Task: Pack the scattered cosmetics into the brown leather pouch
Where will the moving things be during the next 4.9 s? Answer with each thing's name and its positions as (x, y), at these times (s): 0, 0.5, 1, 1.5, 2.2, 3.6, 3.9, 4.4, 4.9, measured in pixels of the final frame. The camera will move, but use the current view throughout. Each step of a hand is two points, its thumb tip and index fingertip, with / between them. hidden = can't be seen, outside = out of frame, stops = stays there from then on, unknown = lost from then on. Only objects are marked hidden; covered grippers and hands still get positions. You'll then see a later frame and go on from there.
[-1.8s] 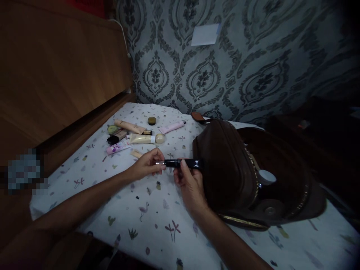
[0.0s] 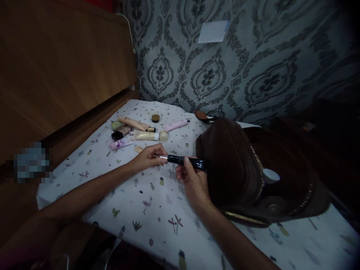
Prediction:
left hand: (169, 160)/(165, 158) (170, 164)/(164, 160) (170, 165)/(164, 162) (170, 166)/(164, 163) (171, 166)/(164, 165) (169, 167)/(165, 170) (170, 162)/(162, 170) (173, 170)/(164, 172) (174, 171)/(165, 174)
right hand: (184, 157)/(183, 163) (186, 156)/(180, 167) (183, 157)/(180, 159) (180, 159)/(179, 165) (182, 157)/(180, 165) (180, 158)/(179, 167) (180, 159)/(178, 167) (181, 158)/(180, 167) (175, 161)/(175, 165)

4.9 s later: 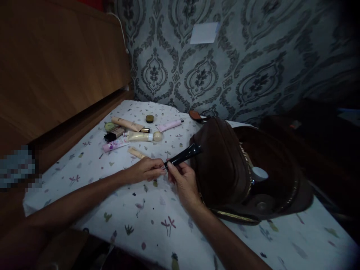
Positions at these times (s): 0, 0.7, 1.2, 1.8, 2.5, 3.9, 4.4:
black cosmetic tube with clear cap: (181, 157) (164, 157) (160, 156) (174, 165) (177, 163) (203, 172) (266, 213)
left hand: (167, 172)/(158, 175) (166, 164)/(161, 158) (162, 157)/(161, 155) (146, 130)/(146, 135) (161, 135)/(159, 133) (204, 159)/(207, 160) (247, 189)/(242, 182)
right hand: (167, 162)/(168, 165) (158, 171)/(165, 174) (163, 170)/(160, 171) (175, 176)/(171, 185) (178, 173)/(173, 182) (223, 205)/(214, 189) (319, 237)/(281, 233)

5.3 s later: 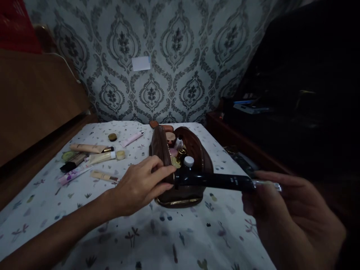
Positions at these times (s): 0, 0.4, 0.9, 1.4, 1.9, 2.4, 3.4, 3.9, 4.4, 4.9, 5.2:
black cosmetic tube with clear cap: (222, 181) (215, 159) (208, 143) (186, 140) (181, 144) (189, 135) (172, 131) (165, 133) hidden hidden hidden
left hand: (169, 181)/(176, 170) (158, 178)/(167, 169) (158, 179)/(168, 169) stops
right hand: (252, 177)/(254, 175) (231, 157)/(233, 154) (220, 139)/(222, 137) (192, 132)/(192, 132) (186, 136)/(187, 137) (194, 126)/(197, 127) (176, 124)/(178, 124) (167, 129)/(164, 128) (168, 130)/(167, 130) stops

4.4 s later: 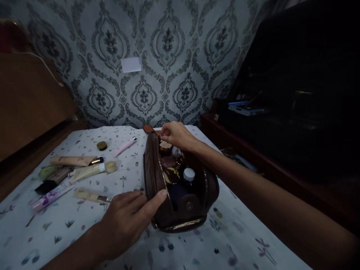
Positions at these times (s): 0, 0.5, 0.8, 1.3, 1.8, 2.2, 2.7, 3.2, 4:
black cosmetic tube with clear cap: hidden hidden hidden (166, 140) (169, 154) (164, 156) (163, 156) (162, 153) hidden
right hand: (162, 138)/(161, 137) (161, 138)/(161, 139) (163, 139)/(161, 139) (175, 129)/(172, 129) (174, 144)/(174, 145) (170, 148)/(167, 147) (169, 147)/(162, 144) (168, 147)/(161, 146) (163, 145)/(158, 145)

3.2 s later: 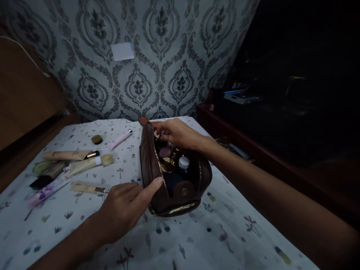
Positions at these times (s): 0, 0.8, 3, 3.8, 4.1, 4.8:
small round olive-gold and black jar: (97, 140) (97, 140) (97, 140) (97, 139) (100, 142) (116, 171)
left hand: (146, 193)/(161, 178) (146, 193)/(160, 178) (112, 162)/(115, 159) (99, 143)/(100, 135) (101, 143)/(101, 140) (119, 177)/(121, 165)
right hand: (163, 137)/(157, 137) (159, 135)/(153, 136) (170, 146)/(168, 150) (167, 142)/(164, 143) (110, 228)/(105, 229) (121, 167)/(117, 173)

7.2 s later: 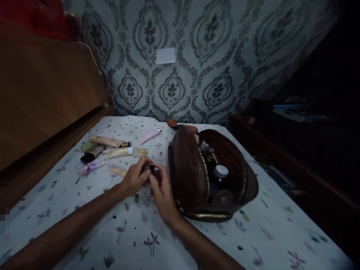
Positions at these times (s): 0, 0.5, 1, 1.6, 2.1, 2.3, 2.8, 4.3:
small round olive-gold and black jar: (149, 169) (152, 168) (185, 168) (214, 189) (236, 139) (216, 144) hidden hidden
left hand: (151, 170)/(152, 166) (146, 170)/(151, 162) (187, 186)/(186, 156) (221, 218)/(216, 168) (203, 186)/(211, 174) (198, 184)/(211, 175) (196, 184)/(210, 174) (173, 187)/(181, 169)
right hand: (151, 174)/(152, 166) (152, 176)/(152, 162) (186, 181)/(184, 158) (216, 205)/(214, 173) (238, 148)/(239, 131) (216, 150)/(212, 134) (199, 146)/(188, 142) (207, 154)/(205, 161)

